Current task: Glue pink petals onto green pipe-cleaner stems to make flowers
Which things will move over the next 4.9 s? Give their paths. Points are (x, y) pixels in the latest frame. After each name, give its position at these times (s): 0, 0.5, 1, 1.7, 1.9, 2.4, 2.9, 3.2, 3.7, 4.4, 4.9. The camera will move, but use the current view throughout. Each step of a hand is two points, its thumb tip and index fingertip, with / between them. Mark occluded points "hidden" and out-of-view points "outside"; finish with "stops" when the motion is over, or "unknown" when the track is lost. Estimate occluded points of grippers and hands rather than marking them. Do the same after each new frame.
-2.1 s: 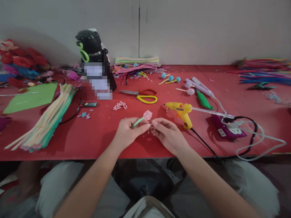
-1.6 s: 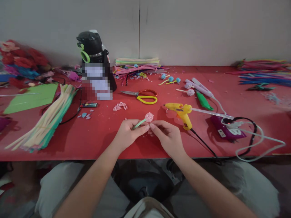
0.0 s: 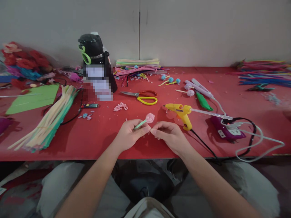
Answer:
pink flower with green stem: (149, 119) (150, 122) (150, 123) (151, 124) (151, 124) (151, 126) (151, 127) (150, 128) (139, 118) (139, 121) (140, 121)
yellow hot glue gun: (181, 111) (181, 111) (181, 111) (181, 111) (181, 111) (181, 111) (181, 111) (181, 111) (180, 112) (166, 124) (165, 125)
small pink petal: (151, 129) (157, 122) (153, 124) (153, 124) hidden hidden hidden hidden hidden hidden hidden
left hand: (151, 127)/(145, 133) (146, 125)/(147, 126) (146, 127)/(146, 130) (147, 127)/(148, 131) (147, 127)/(148, 131) (147, 128)/(149, 131) (147, 129)/(148, 133) (148, 129)/(149, 133) (134, 121)/(135, 122) (136, 121)/(136, 123) (136, 122)/(136, 124)
right hand: (151, 131)/(153, 132) (159, 122)/(160, 125) (153, 124)/(153, 127) (152, 124)/(157, 127) (153, 125)/(154, 120) (152, 128)/(151, 124) (151, 127)/(151, 126) (151, 128)/(151, 127) (178, 123)/(195, 134) (159, 129)/(155, 125) (156, 129)/(151, 123)

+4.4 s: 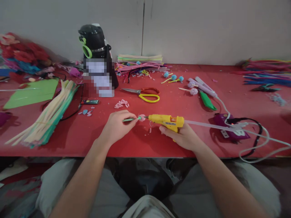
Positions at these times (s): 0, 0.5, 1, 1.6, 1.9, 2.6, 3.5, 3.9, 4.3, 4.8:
pink flower with green stem: (141, 118) (142, 118) (142, 118) (143, 116) (143, 116) (143, 114) (153, 115) (154, 116) (155, 116) (151, 115)
yellow hot glue gun: (169, 122) (168, 123) (167, 123) (185, 110) stops
small pink petal: (151, 130) (151, 130) (151, 130) (151, 130) (151, 130) (150, 130) (152, 125) (153, 124) (154, 123) (160, 121)
left hand: (137, 119)/(137, 121) (137, 119)/(137, 122) (138, 120)/(137, 122) (138, 117)/(136, 119) (138, 117)/(135, 120) (140, 117)/(134, 121) (149, 120)/(144, 122) (150, 121)/(145, 123) (150, 122)/(147, 124) (146, 120)/(143, 120)
right hand: (161, 127)/(157, 123) (158, 127)/(153, 121) (158, 128)/(153, 121) (174, 115)/(180, 116) (180, 121)/(192, 121) (151, 130)/(150, 130) (153, 124)/(154, 128) (155, 122)/(154, 127) (152, 125)/(152, 129) (160, 121)/(161, 125)

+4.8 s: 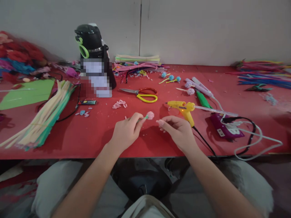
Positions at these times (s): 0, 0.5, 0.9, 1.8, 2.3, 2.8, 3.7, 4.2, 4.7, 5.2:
pink flower with green stem: (149, 116) (151, 121) (151, 122) (151, 122) (152, 124) (152, 124) (148, 123) (137, 121) stops
yellow hot glue gun: (184, 108) (184, 108) (184, 108) (184, 108) (184, 108) (184, 108) (184, 108) (185, 108) (178, 110) (167, 121)
left hand: (144, 121)/(142, 121) (145, 124)/(144, 126) (146, 124)/(145, 126) (146, 124)/(146, 124) (147, 126)/(146, 127) (149, 126)/(147, 125) (146, 120)/(146, 124) (136, 114)/(135, 120) (139, 115)/(139, 123) (136, 113)/(136, 117)
right hand: (158, 121)/(159, 125) (157, 120)/(157, 123) (154, 120)/(154, 124) (154, 121)/(156, 121) (152, 123)/(154, 122) (152, 124)/(155, 123) (152, 126)/(152, 120) (180, 119)/(200, 128) (171, 118)/(173, 117) (160, 128)/(163, 136)

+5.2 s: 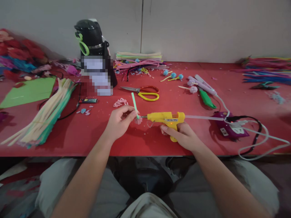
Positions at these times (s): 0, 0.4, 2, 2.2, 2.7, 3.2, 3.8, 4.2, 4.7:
pink flower with green stem: (138, 118) (138, 119) (111, 110) (110, 110) (109, 110) (121, 114) (145, 123) (147, 124) (146, 126)
yellow hot glue gun: (169, 120) (168, 120) (185, 108) stops
small pink petal: hidden hidden hidden hidden (123, 102) (133, 110) (152, 119) (149, 119) (149, 119)
left hand: (138, 112)/(137, 116) (138, 112)/(137, 115) (107, 103)/(107, 107) (106, 103)/(106, 107) (107, 104)/(107, 109) (120, 108)/(119, 112) (146, 116)/(145, 122) (148, 118)/(149, 125) (149, 119)/(148, 127)
right hand: (161, 126)/(165, 135) (161, 126)/(167, 135) (187, 138)/(196, 142) (152, 133)/(152, 136) (123, 106)/(125, 106) (134, 111)/(133, 107) (154, 120)/(152, 117) (152, 120)/(152, 119) (156, 121)/(150, 114)

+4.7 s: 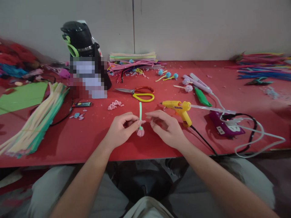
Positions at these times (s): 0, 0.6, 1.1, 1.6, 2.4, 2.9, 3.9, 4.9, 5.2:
pink flower with green stem: (140, 130) (140, 131) (142, 133) (136, 130) (143, 131) (141, 134) (143, 124) (144, 125) (145, 122)
left hand: (143, 122)/(142, 130) (143, 123)/(143, 131) (145, 125)/(144, 133) (139, 120)/(136, 129) (145, 125)/(144, 131) (145, 127)/(142, 134) (142, 119)/(139, 123) (142, 120)/(142, 123) (146, 126)/(147, 119)
right hand: (150, 124)/(144, 117) (155, 115)/(157, 124) (147, 129)/(143, 125) (158, 118)/(165, 127) (147, 125)/(149, 130) (146, 125)/(148, 132) (148, 120)/(150, 128) (148, 122)/(149, 123) (150, 120)/(151, 122)

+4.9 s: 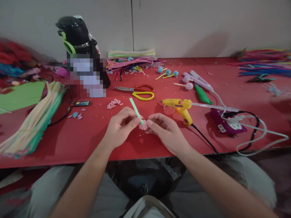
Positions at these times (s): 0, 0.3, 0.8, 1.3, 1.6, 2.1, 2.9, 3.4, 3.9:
pink flower with green stem: (143, 124) (145, 121) (144, 121) (144, 122) (145, 125) (144, 123) (145, 126) (132, 117) (115, 119)
small pink petal: (145, 122) (147, 122) (147, 122) (147, 122) (148, 124) (148, 123) (148, 125) (137, 114) (121, 117)
left hand: (142, 119)/(141, 122) (146, 125)/(146, 118) (147, 128)/(146, 118) (147, 128)/(147, 121) (147, 131)/(148, 124) (146, 130)/(147, 119) (147, 132)/(149, 125) (136, 123)/(136, 115) (122, 126)/(120, 117)
right hand: (148, 120)/(148, 121) (150, 118)/(150, 121) (148, 121)/(150, 123) (148, 122)/(149, 125) (146, 125)/(151, 127) (148, 125)/(151, 128) (148, 127)/(152, 133) (149, 124)/(155, 130) (178, 119)/(192, 121)

